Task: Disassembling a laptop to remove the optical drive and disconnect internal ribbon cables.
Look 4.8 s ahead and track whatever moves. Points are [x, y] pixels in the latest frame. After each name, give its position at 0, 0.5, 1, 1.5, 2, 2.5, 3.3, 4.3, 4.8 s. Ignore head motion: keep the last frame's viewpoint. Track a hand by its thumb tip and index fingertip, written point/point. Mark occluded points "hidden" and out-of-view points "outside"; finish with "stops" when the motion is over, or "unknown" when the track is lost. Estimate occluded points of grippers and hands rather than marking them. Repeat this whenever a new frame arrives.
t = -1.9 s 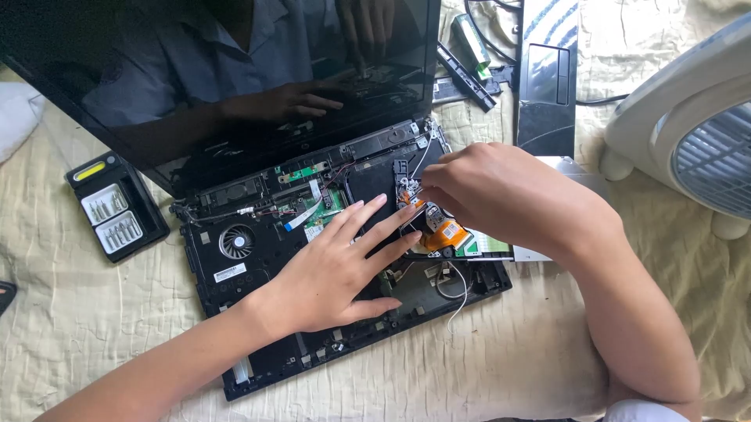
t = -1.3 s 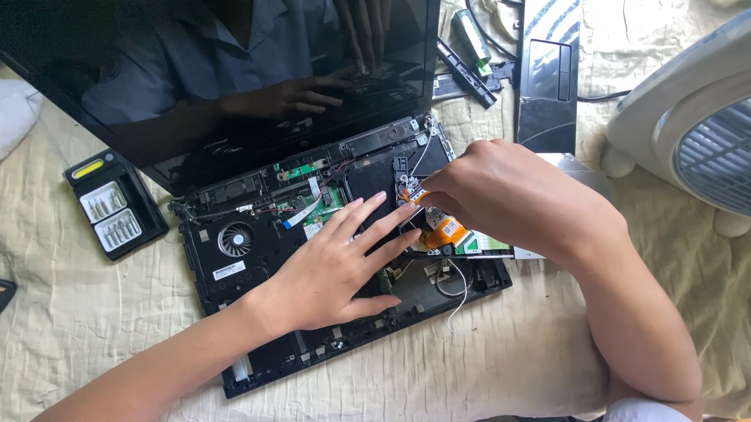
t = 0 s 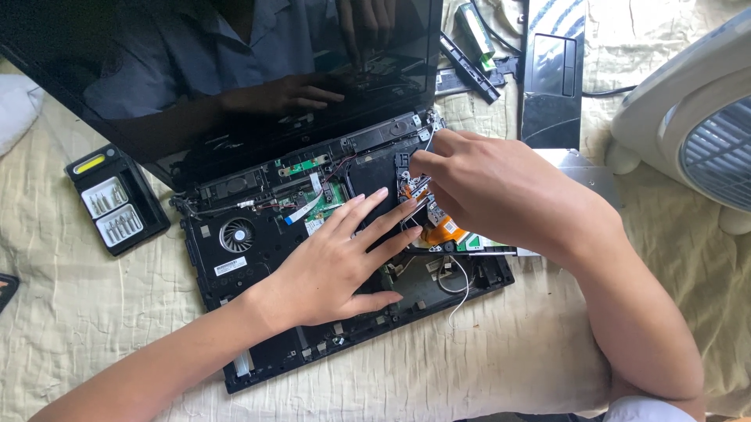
right hand: [433, 180]/[430, 182] [423, 184]/[432, 186] [416, 185]/[448, 195] [428, 185]/[414, 173] [431, 182]/[422, 176] [423, 186]/[418, 178] [420, 195]/[407, 181] [408, 192]/[415, 184] [407, 190]/[418, 184]

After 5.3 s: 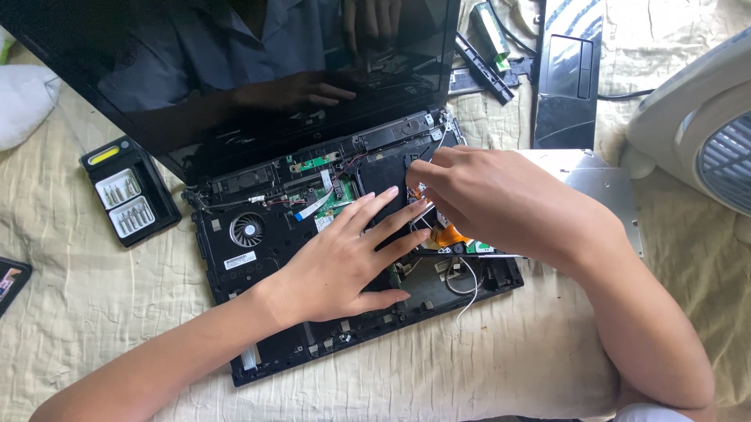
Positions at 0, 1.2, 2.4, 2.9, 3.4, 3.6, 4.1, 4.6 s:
small silver precision screwdriver: hidden hidden hidden hidden [479, 178] [487, 173] [498, 177] [497, 186]
right hand: [429, 196]/[428, 192] [441, 178]/[453, 187] [430, 184]/[449, 177] [435, 186]/[467, 192] [459, 184]/[465, 164] [460, 177]/[479, 139] [473, 177]/[479, 159] [479, 182]/[477, 159]

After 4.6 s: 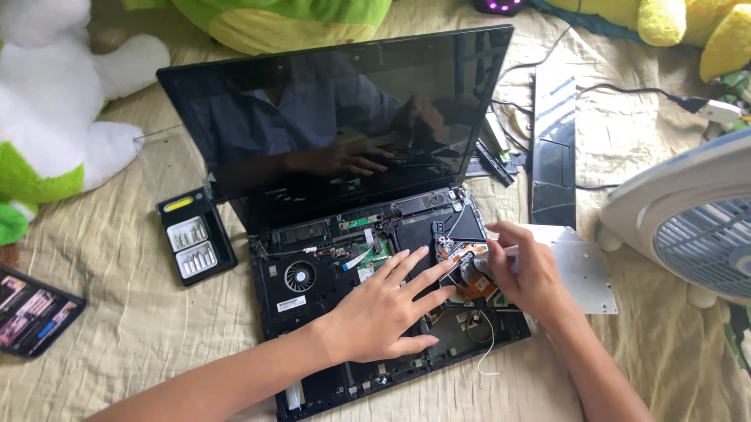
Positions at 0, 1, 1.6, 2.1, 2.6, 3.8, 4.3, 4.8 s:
small silver precision screwdriver: [508, 251] [508, 251] [509, 264] [509, 267] [506, 270] [496, 269] stops
right hand: [493, 247]/[491, 229] [491, 253]/[488, 238] [491, 262]/[486, 256] [484, 264]/[485, 247] [485, 271]/[485, 259] [483, 271]/[479, 261] [487, 268]/[480, 250] [486, 270]/[480, 254]

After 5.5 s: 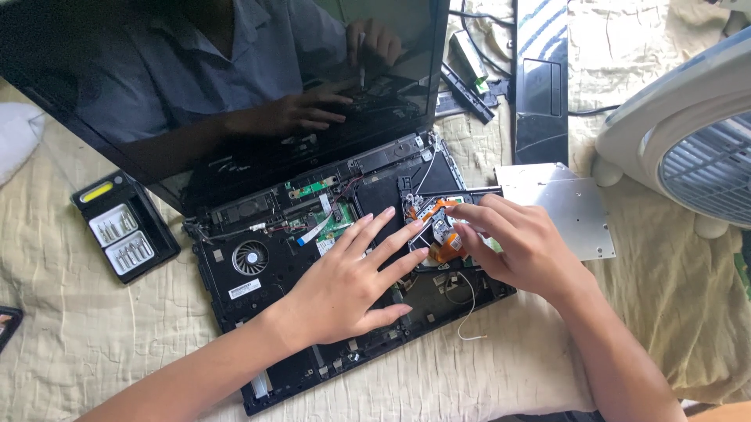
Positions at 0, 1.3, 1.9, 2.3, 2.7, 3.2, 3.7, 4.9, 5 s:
small silver precision screwdriver: [474, 229] [473, 227] [466, 224] [462, 227] [461, 224] [478, 228] [481, 226] [463, 225] [496, 220]
right hand: [462, 226]/[453, 213] [467, 225]/[452, 213] [457, 235]/[453, 207] [455, 239]/[453, 223] [457, 233]/[456, 219] [462, 230]/[452, 201] [465, 228]/[452, 210] [463, 232]/[450, 213] [476, 225]/[468, 200]

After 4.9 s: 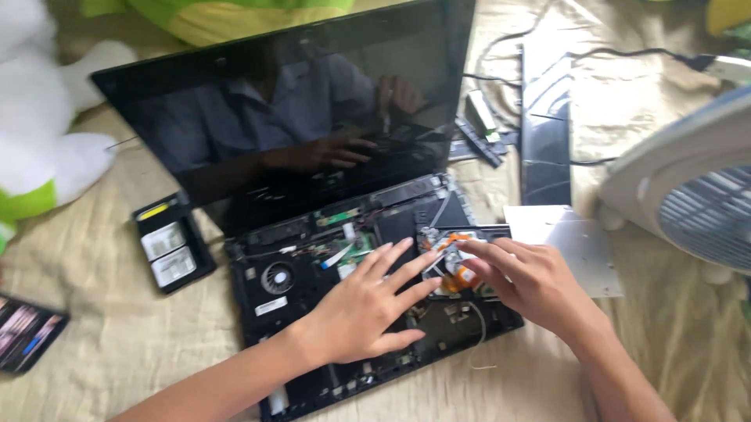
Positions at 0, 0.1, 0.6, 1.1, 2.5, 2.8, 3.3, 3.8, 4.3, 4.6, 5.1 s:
small silver precision screwdriver: [472, 257] [502, 254] [494, 258] [489, 260] [474, 260] [476, 260] [467, 259] [471, 256] [469, 256] [472, 258] [486, 262]
right hand: [471, 264]/[460, 245] [484, 258]/[477, 235] [475, 261]/[466, 238] [471, 263]/[465, 242] [476, 262]/[461, 244] [477, 265]/[462, 246] [465, 267]/[460, 248] [471, 266]/[460, 239] stops

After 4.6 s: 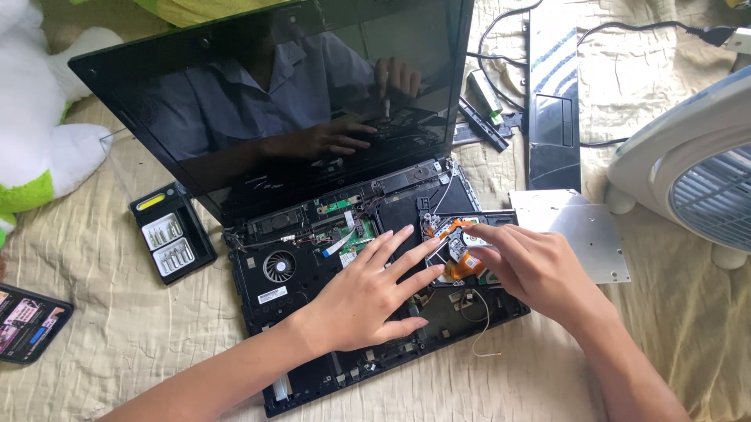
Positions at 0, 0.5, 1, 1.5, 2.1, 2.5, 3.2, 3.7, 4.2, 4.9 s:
small silver precision screwdriver: [479, 243] [494, 246] [475, 239] [476, 237] [478, 239] [481, 241] [484, 243] [488, 242] [482, 257] [480, 248]
right hand: [475, 256]/[470, 231] [481, 248]/[470, 225] [474, 246]/[467, 230] [477, 245]/[465, 224] [479, 241]/[469, 225] [474, 245]/[468, 225] stops

